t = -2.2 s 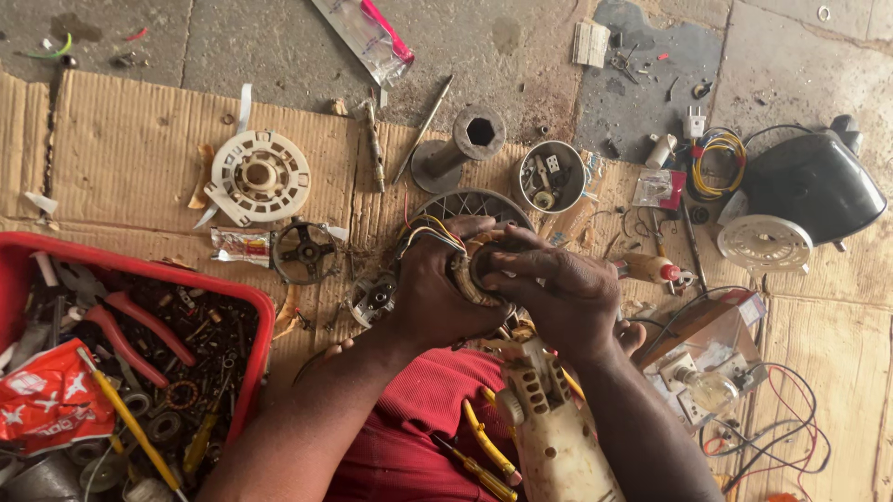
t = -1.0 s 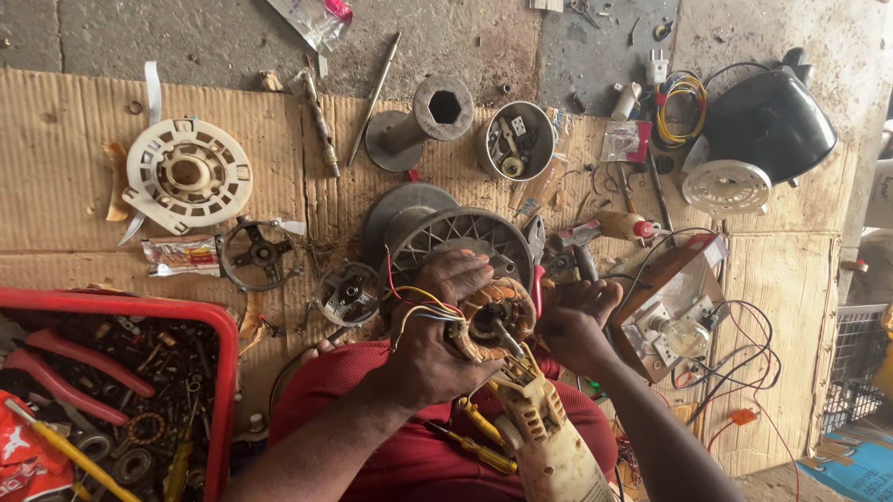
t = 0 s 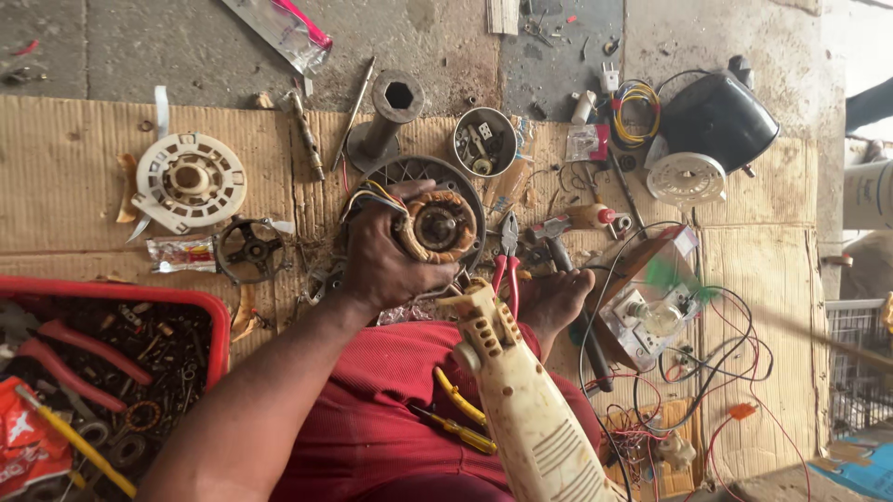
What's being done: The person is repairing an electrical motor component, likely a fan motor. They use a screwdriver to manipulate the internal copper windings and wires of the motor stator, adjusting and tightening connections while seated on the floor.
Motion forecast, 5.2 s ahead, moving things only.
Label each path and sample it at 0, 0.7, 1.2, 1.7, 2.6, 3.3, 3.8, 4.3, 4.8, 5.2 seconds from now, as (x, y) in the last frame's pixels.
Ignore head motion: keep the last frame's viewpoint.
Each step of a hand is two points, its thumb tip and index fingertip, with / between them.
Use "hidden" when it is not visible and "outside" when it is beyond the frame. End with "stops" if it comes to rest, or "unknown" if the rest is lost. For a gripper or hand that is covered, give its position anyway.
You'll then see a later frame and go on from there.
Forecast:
copper-wound motor stator: (437, 227) (429, 228) (437, 227) (438, 219) (433, 225) (452, 244) (472, 251) (463, 251) (445, 253) (452, 270)
metal rotor with shaft: (437, 227) (430, 228) (438, 227) (441, 218) (432, 225) (451, 245) (471, 252) (468, 250) (447, 253) (453, 269)
long screwdriver with green handle and yellow shaft: (788, 323) (772, 314) (553, 385) (583, 252) hidden (466, 317) (489, 306) (505, 298) (517, 292) (509, 302)
left hand: (451, 265)/(426, 186) (446, 266)/(418, 186) (446, 267)/(424, 187) (451, 260)/(424, 180) (453, 258)/(426, 184) (473, 275)/(444, 194) (478, 289)/(466, 205) (481, 276)/(453, 204) (451, 300)/(415, 227) (450, 313)/(438, 235)
right hand: (663, 342)/(661, 322) (724, 342)/(737, 293) (576, 339)/(558, 318) (591, 270)/(582, 265) (445, 229)/(450, 216) (462, 224)/(486, 257) (479, 242)/(507, 277) (475, 274)/(492, 249) (505, 295)/(507, 276) (561, 284)/(548, 267)

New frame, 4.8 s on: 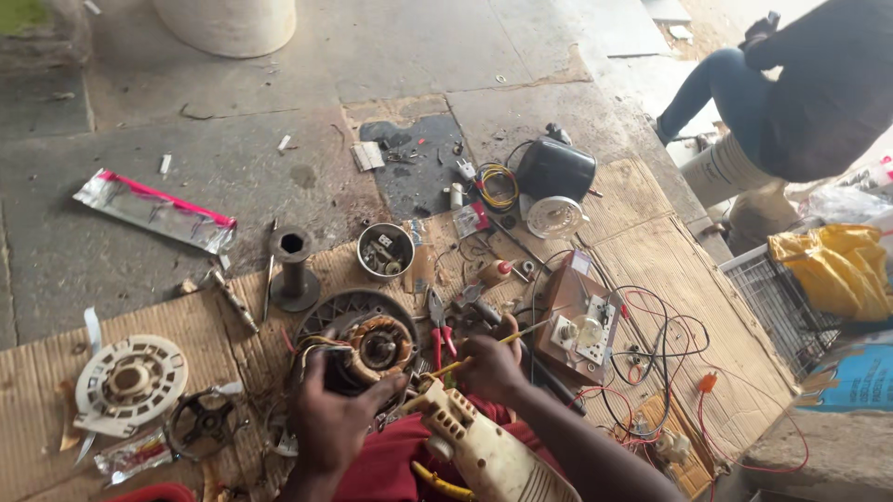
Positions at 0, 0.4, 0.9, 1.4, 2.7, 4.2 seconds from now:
copper-wound motor stator: (377, 349) (382, 359) (376, 354) (372, 349) (429, 362) (371, 336)
metal rotor with shaft: (378, 347) (382, 357) (377, 355) (374, 349) (431, 363) (364, 352)
long screwdriver with green handle and yellow shaft: (467, 358) (459, 369) (447, 347) (434, 323) (481, 322) (507, 335)
left hand: (396, 386)/(344, 338) (396, 396)/(357, 335) (406, 370)/(356, 322) (399, 367)/(350, 320) (457, 374)/(416, 305) (413, 365)/(367, 291)
right hand: (458, 366)/(454, 348) (493, 334)/(481, 325) (426, 369)/(413, 347) (407, 376)/(398, 352) (460, 371)/(426, 345) (418, 348)/(399, 310)

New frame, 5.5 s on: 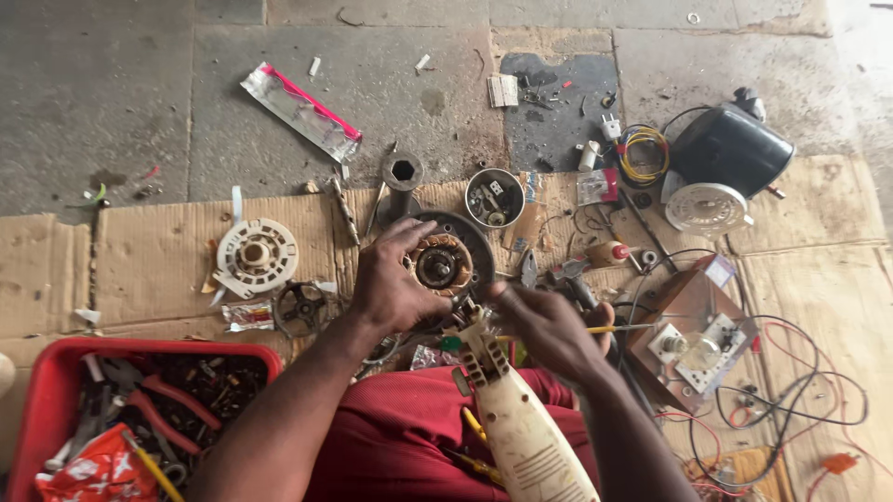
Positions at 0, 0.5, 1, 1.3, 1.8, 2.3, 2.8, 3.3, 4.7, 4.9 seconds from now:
copper-wound motor stator: (440, 265) (428, 255) (438, 248) (442, 239) (423, 247) (435, 251) (428, 254) (421, 257) stops
metal rotor with shaft: (440, 266) (436, 257) (432, 247) (435, 237) hidden hidden hidden (597, 334) (557, 379) (573, 362)
long screwdriver with green handle and yellow shaft: (586, 330) (490, 326) stops
left hand: (453, 301)/(431, 222) (454, 288)/(427, 217) (454, 276)/(429, 216) (459, 272)/(430, 217) (462, 267)/(434, 222) (468, 275)/(437, 221) (460, 286)/(433, 225) (447, 318)/(392, 215) (434, 384)/(436, 331) (402, 370)/(409, 349)
right hand: (501, 277)/(484, 287) (415, 247)/(440, 265) (446, 242)/(459, 255) (437, 226)/(468, 257) (416, 241)/(437, 235) (439, 248)/(444, 253) (459, 252)/(455, 247) (604, 356)/(594, 294) (584, 402)/(573, 338) (593, 396)/(586, 325)

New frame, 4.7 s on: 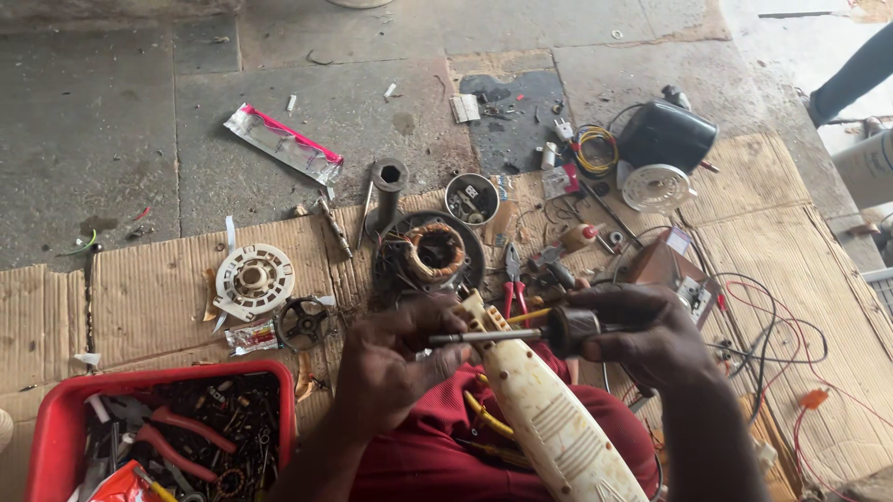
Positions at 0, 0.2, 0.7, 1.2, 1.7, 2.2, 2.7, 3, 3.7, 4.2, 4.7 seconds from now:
metal rotor with shaft: (569, 332) (578, 322) (463, 217) (435, 219) (419, 246) hidden hidden hidden (425, 243) (433, 249) (434, 239)
left hand: (460, 352)/(454, 304) (426, 348)/(430, 327) (324, 390)/(316, 376) (328, 313)/(318, 298) (382, 246)/(379, 238) (384, 251)/(381, 242) (381, 249)/(379, 241) (384, 248)/(381, 237) (390, 237)/(387, 230) (389, 237)/(387, 229) (374, 263)/(368, 251)
right hand: (595, 352)/(573, 301) (601, 347)/(583, 289) (455, 235)/(446, 202) (431, 232)/(418, 218) (428, 253)/(428, 253) (423, 260)/(418, 257) (421, 256)/(420, 257) (410, 265)/(426, 263) (424, 251)/(422, 239) (433, 252)/(440, 252) (457, 235)/(458, 223)

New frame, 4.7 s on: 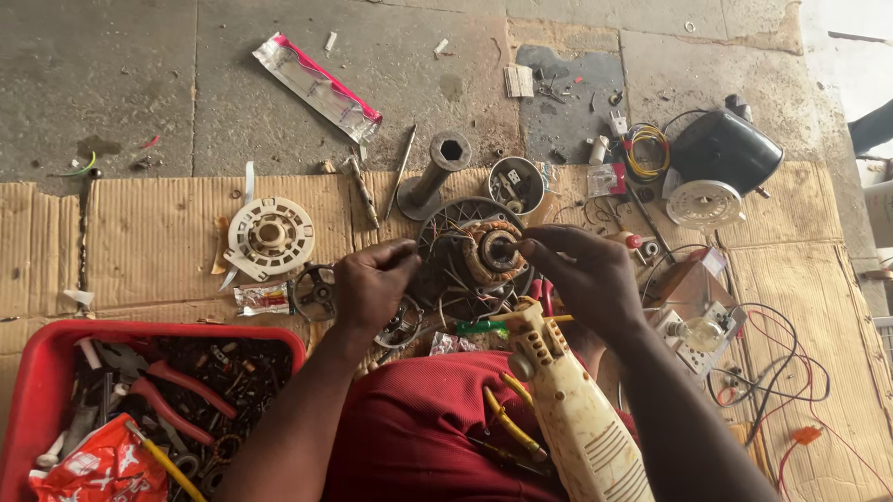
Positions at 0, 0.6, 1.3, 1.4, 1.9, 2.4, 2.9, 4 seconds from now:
copper-wound motor stator: (493, 252) (493, 252) (493, 252) (482, 238) (474, 243) (476, 240) (476, 243) (476, 250)
metal rotor with shaft: (500, 250) (486, 236) (477, 237) (486, 238) (472, 239) (474, 240) (473, 246) (474, 250)
left hand: (416, 256)/(411, 240) (306, 292)/(302, 284) (456, 269)/(418, 209) (515, 276)/(464, 199) (503, 272)/(472, 209) (501, 267)/(470, 207) (497, 271)/(470, 212) (497, 274)/(474, 221)
right hand: (529, 252)/(528, 236) (518, 234)/(518, 221) (515, 241)/(514, 222) (511, 239)/(509, 221) (489, 249)/(482, 235) (484, 241)/(480, 226) (485, 251)/(480, 240) (479, 254)/(471, 244)

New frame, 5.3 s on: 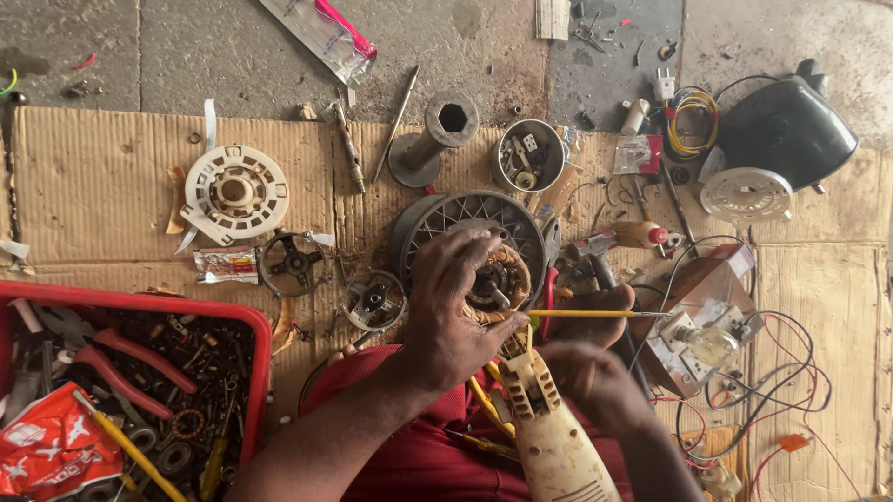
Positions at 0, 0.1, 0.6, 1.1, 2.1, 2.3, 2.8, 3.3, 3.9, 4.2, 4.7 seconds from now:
copper-wound motor stator: (494, 283) (492, 282) (475, 251) (480, 251) (481, 254) (482, 246) (494, 254) (499, 248) (487, 250) (487, 257) (492, 250)
metal rotor with shaft: (490, 284) (488, 284) (471, 253) (475, 253) (477, 254) (482, 248) (494, 255) (501, 249) (486, 252) (484, 257) (491, 252)
red-handled combination pliers: (551, 268) (551, 268) (551, 268) (551, 268) (551, 268) (551, 268) (544, 272) (649, 233) (567, 289) (570, 267) (553, 284)
left hand: (520, 318)/(493, 238) (521, 317)/(494, 238) (497, 274)/(470, 204) (497, 271)/(468, 198) (493, 267)/(474, 204) (504, 265)/(476, 199) (518, 287)/(504, 205) (518, 288)/(504, 215) (516, 281)/(483, 204) (518, 283)/(488, 207) (523, 280)/(492, 205)
right hand: (570, 371)/(544, 341) (584, 326)/(568, 315) (498, 273)/(484, 242) (493, 252)/(486, 242) (478, 256)/(484, 241) (547, 231)/(546, 217) (525, 286)/(561, 282) (615, 258)/(624, 234) (561, 320)/(546, 264) (562, 315)/(544, 261) (554, 295)/(564, 267)

